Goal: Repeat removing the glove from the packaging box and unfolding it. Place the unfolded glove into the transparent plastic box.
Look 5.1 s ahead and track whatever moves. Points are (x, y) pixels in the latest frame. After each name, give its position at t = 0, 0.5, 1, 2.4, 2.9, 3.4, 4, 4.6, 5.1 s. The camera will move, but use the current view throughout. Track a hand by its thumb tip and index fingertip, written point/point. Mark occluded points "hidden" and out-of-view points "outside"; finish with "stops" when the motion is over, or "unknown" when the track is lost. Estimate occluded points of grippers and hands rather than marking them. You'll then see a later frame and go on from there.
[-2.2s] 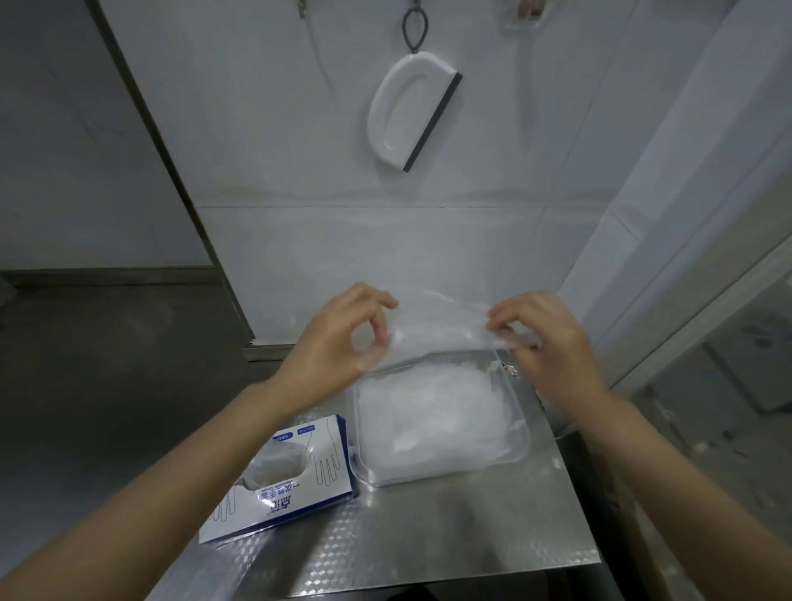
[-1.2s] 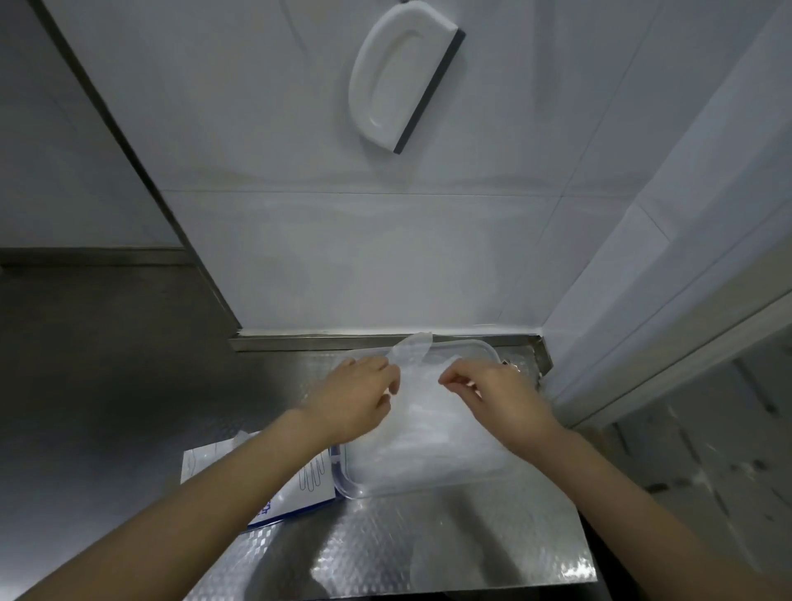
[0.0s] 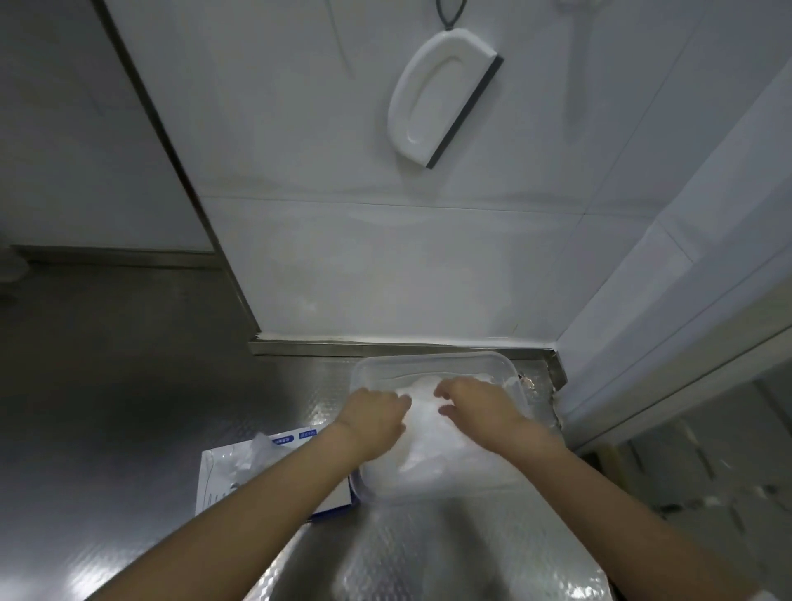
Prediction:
white and blue glove box: (272, 478) (272, 478) (267, 496) (278, 486) stops
clear disposable glove: (257, 456) (257, 456) (269, 446) (408, 418) (444, 345) (447, 407) (438, 428) (425, 439) hidden
left hand: (406, 411)/(406, 393) (244, 475)/(248, 444) (255, 513)/(251, 454) (393, 395)/(393, 383) (395, 325)/(392, 328) (377, 409)/(396, 414) (392, 443)/(413, 408) (373, 422)/(387, 383) (252, 509)/(254, 449)
right hand: (437, 400)/(432, 381) (290, 487)/(276, 435) (301, 443)/(300, 437) (421, 399)/(436, 349) (496, 314)/(488, 315) (484, 447)/(444, 427) (458, 441)/(442, 411) (420, 375)/(414, 355) (270, 496)/(266, 466)

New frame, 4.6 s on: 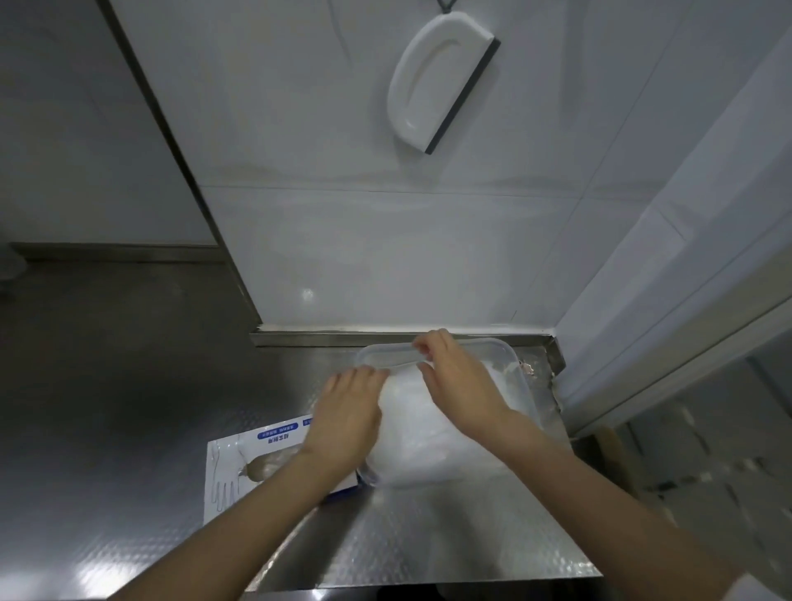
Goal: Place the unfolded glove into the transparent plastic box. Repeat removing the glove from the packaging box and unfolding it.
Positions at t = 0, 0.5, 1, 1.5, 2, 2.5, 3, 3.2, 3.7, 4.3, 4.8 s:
clear disposable glove: hidden hidden hidden (280, 458) (280, 452) (306, 401) (371, 431) (373, 419) (415, 409) (440, 409) (434, 416)
left hand: (375, 408)/(388, 370) (257, 496)/(257, 438) (256, 501)/(256, 443) (259, 501)/(259, 446) (258, 503)/(258, 448) (250, 460)/(255, 434) (356, 387)/(350, 400) (354, 361)/(342, 400) (386, 376)/(374, 358) (409, 376)/(412, 370) (410, 432)/(419, 408)
right hand: (420, 361)/(414, 342) (275, 483)/(270, 455) (260, 484)/(261, 475) (298, 442)/(301, 423) (290, 416)/(300, 421) (353, 345)/(360, 370) (404, 379)/(404, 410) (429, 360)/(407, 388) (449, 390)/(458, 403) (468, 393)/(478, 394) (450, 410)/(429, 390)

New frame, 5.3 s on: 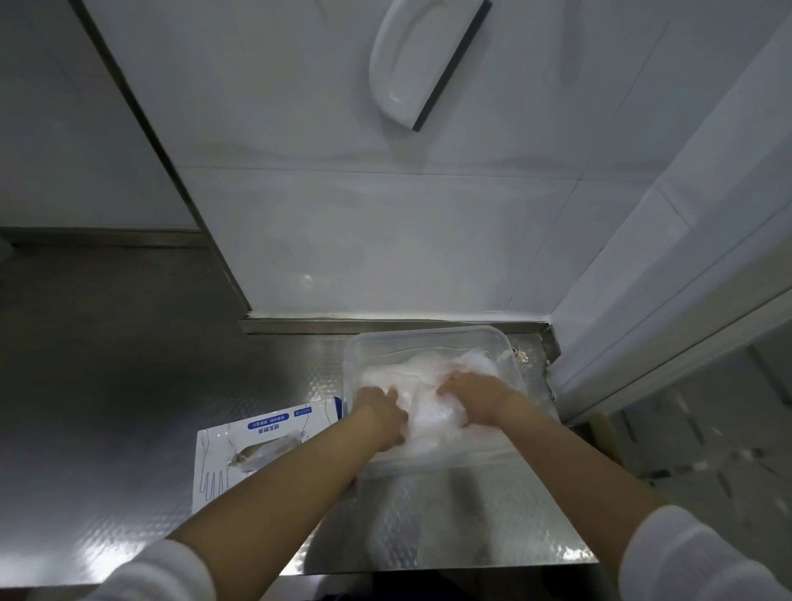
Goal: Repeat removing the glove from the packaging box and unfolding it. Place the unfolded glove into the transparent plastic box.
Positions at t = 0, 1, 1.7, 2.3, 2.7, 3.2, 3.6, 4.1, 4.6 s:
clear disposable glove: hidden (253, 457) (286, 395) (351, 444) (377, 428) (429, 400) (419, 377) (435, 396) (430, 404)
left hand: (401, 431)/(401, 409) (248, 487)/(259, 433) (226, 455)/(252, 415) (340, 364)/(334, 376) (407, 381)/(408, 352) (392, 339)/(392, 351) (375, 345)/(370, 362) (401, 395)/(423, 369) (391, 416)/(408, 382)
right hand: (457, 413)/(434, 385) (293, 440)/(289, 429) (352, 332)/(363, 352) (402, 376)/(392, 395) (406, 366)/(407, 377) (450, 354)/(453, 360) (458, 342)/(461, 358) (450, 368)/(461, 384) (423, 393)/(406, 369)

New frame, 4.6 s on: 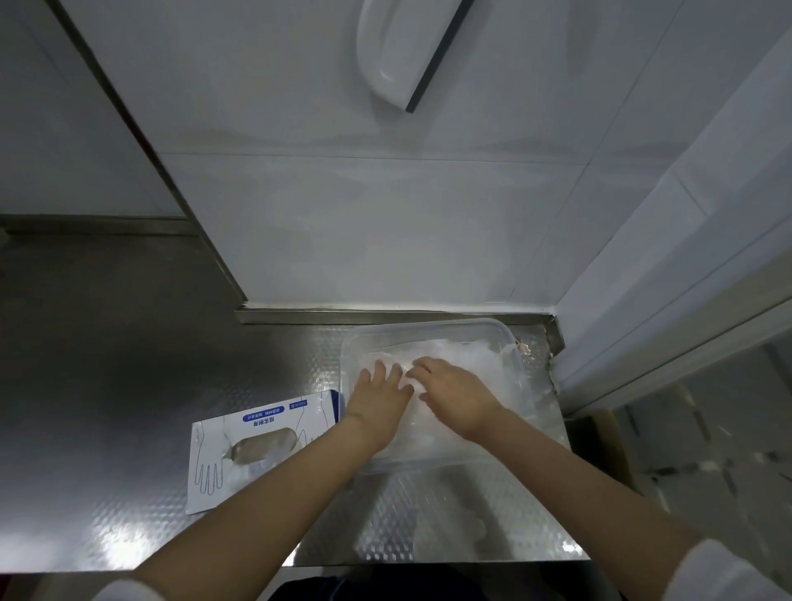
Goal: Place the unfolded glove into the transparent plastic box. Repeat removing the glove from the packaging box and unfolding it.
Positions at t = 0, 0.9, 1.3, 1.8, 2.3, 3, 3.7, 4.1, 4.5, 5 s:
clear disposable glove: hidden hidden hidden (273, 412) (301, 416) (355, 397) (389, 397) (415, 388) (414, 397) (428, 372)
left hand: (389, 410)/(406, 375) (332, 383)/(350, 353) (232, 475)/(249, 424) (236, 481)/(246, 427) (303, 425)/(308, 402) (354, 384)/(348, 387) (333, 369)/(340, 375) (412, 407)/(392, 303) (394, 324)/(392, 330) (406, 398)/(405, 399)
right hand: (421, 387)/(404, 363) (373, 379)/(362, 357) (279, 474)/(265, 437) (278, 404)/(293, 402) (321, 420)/(326, 403) (341, 386)/(353, 340) (440, 355)/(430, 358) (464, 348)/(444, 346) (447, 378)/(461, 370) (496, 351)/(478, 345)

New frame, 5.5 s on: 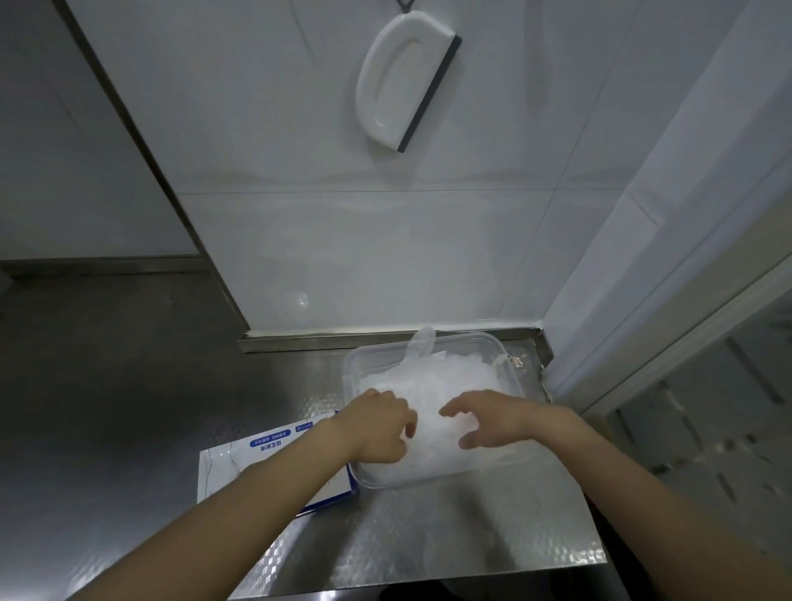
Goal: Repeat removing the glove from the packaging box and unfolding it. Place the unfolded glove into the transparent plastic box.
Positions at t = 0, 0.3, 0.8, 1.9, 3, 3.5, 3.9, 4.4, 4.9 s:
clear disposable glove: (427, 397) (427, 404) (429, 415) hidden hidden hidden hidden hidden hidden
clear disposable glove: hidden hidden hidden hidden (300, 405) (335, 423) (357, 424) (344, 462) (379, 451)
left hand: (403, 432)/(413, 424) (414, 407)/(420, 374) (386, 447)/(407, 401) (247, 522)/(254, 456) (230, 482)/(242, 442) (318, 426)/(307, 423) (347, 432)/(355, 404) (349, 392)/(351, 394) (348, 411)/(353, 426)
right hand: (455, 438)/(438, 407) (428, 411)/(416, 375) (448, 431)/(431, 393) (268, 489)/(270, 465) (341, 357)/(341, 347) (353, 373)/(354, 349) (360, 394)/(363, 398) (365, 395)/(364, 383) (427, 370)/(430, 371)

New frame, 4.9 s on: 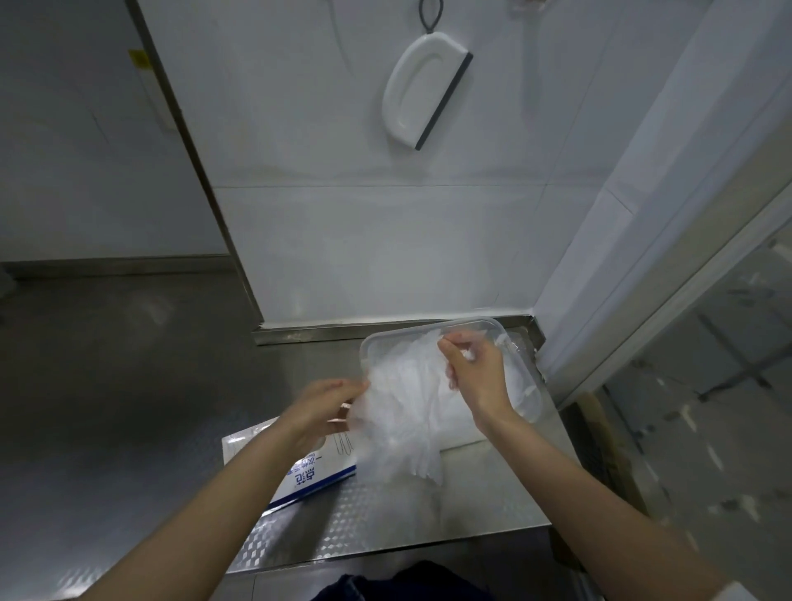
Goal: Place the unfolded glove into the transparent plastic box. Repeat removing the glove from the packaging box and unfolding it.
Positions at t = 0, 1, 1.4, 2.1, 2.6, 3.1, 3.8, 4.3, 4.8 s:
clear disposable glove: (402, 415) (405, 369) (410, 375) (453, 287) (445, 367) (444, 379) (439, 389) (445, 380) hidden
clear disposable glove: hidden hidden hidden hidden hidden hidden hidden (307, 418) (289, 440)
left hand: (373, 381)/(376, 396) (368, 323)/(375, 339) (418, 310)/(411, 336) (408, 268)/(412, 268) (409, 392)/(417, 394) (425, 390)/(430, 363) (398, 408)/(415, 381) (316, 419)/(304, 380) (281, 477)/(277, 428)
right hand: (442, 342)/(446, 342) (425, 373)/(417, 375) (445, 345)/(438, 321) (479, 275)/(489, 278) (464, 381)/(452, 379) (445, 366)/(431, 357) (453, 389)/(449, 369) (333, 405)/(314, 383) (297, 455)/(298, 423)

